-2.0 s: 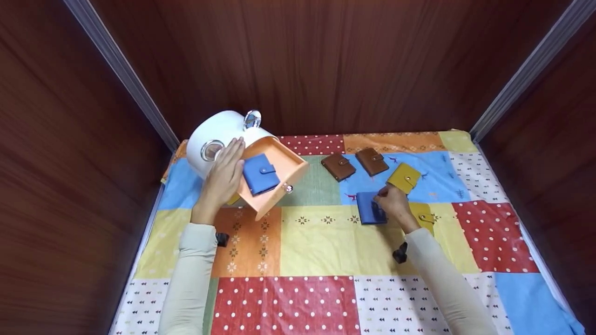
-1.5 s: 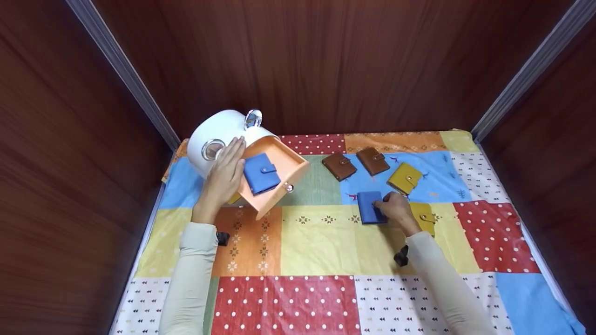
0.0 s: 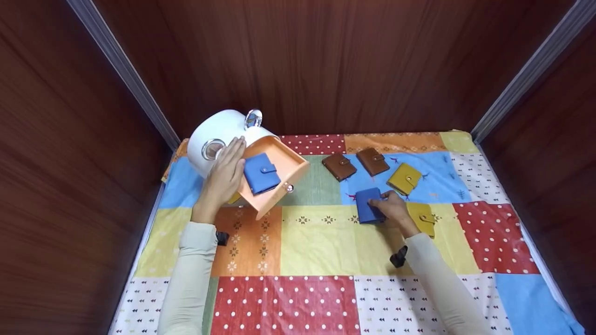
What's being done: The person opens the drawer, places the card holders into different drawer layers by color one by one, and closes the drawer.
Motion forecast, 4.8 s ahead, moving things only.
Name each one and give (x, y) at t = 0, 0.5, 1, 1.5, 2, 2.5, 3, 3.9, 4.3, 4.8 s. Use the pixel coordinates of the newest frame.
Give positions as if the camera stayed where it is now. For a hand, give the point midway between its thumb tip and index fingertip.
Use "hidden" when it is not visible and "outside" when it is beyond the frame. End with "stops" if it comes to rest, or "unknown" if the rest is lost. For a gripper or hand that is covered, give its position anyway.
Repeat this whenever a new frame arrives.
blue card holder: (371, 206) (369, 204) (368, 203) (368, 200) (367, 196) (366, 189) (365, 184) (360, 173) (358, 168) (354, 162)
right hand: (380, 198) (380, 196) (377, 196) (379, 190) (378, 186) (379, 179) (375, 172) (372, 161) (369, 157) (366, 150)

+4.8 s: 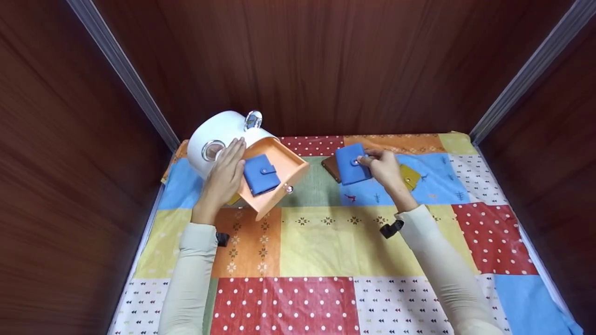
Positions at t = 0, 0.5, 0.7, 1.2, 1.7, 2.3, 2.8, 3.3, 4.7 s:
blue card holder: (353, 164) (348, 159) (346, 157) (336, 152) (328, 150) (314, 148) (303, 149) (292, 148) (277, 161)
right hand: (365, 151) (360, 146) (357, 144) (348, 140) (339, 138) (326, 137) (316, 137) (306, 137) (290, 147)

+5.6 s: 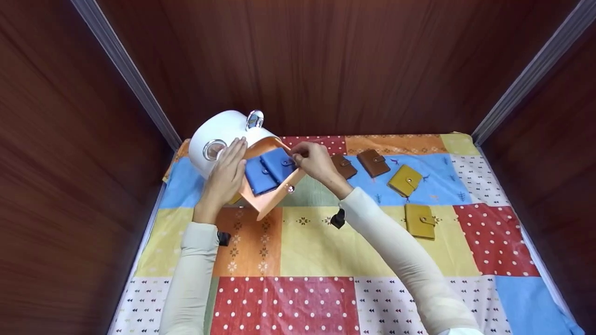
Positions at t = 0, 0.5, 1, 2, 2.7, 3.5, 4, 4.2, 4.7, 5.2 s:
orange drawer: (272, 176) (272, 176) (272, 176) (272, 176) (272, 176) (268, 173) (265, 169) (263, 169) (263, 166) (261, 162)
right hand: (298, 151) (312, 152) (318, 167) (298, 189) (292, 188) (286, 182) (280, 176) (277, 174) (274, 170) (267, 165)

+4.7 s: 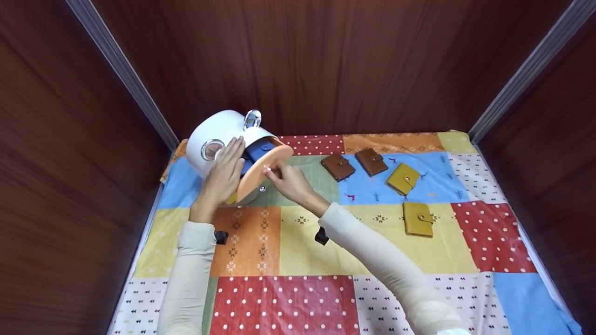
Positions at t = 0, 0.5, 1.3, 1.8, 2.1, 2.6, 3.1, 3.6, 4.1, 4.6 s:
yellow drawer: (232, 197) (232, 197) (232, 197) (232, 197) (232, 197) (232, 197) (255, 180) (253, 178) (257, 178) (260, 179)
right hand: (272, 170) (265, 164) (258, 159) (258, 159) (257, 160) (269, 170) (261, 174) (261, 173) (264, 176) (270, 180)

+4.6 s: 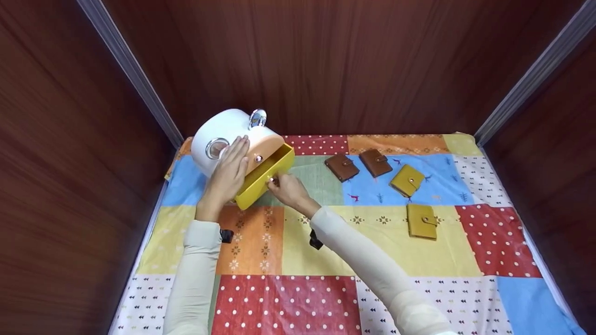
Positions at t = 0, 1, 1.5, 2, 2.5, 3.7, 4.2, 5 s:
yellow drawer: (265, 176) (271, 181) (274, 182) stops
right hand: (274, 178) (288, 191) (290, 196) (293, 199) (294, 200) (329, 184) (363, 180) (402, 184)

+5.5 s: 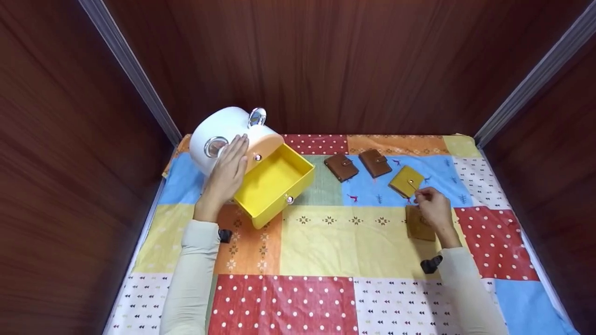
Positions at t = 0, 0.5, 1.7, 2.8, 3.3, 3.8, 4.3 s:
right hand: (421, 191) (433, 199) (433, 215) stops

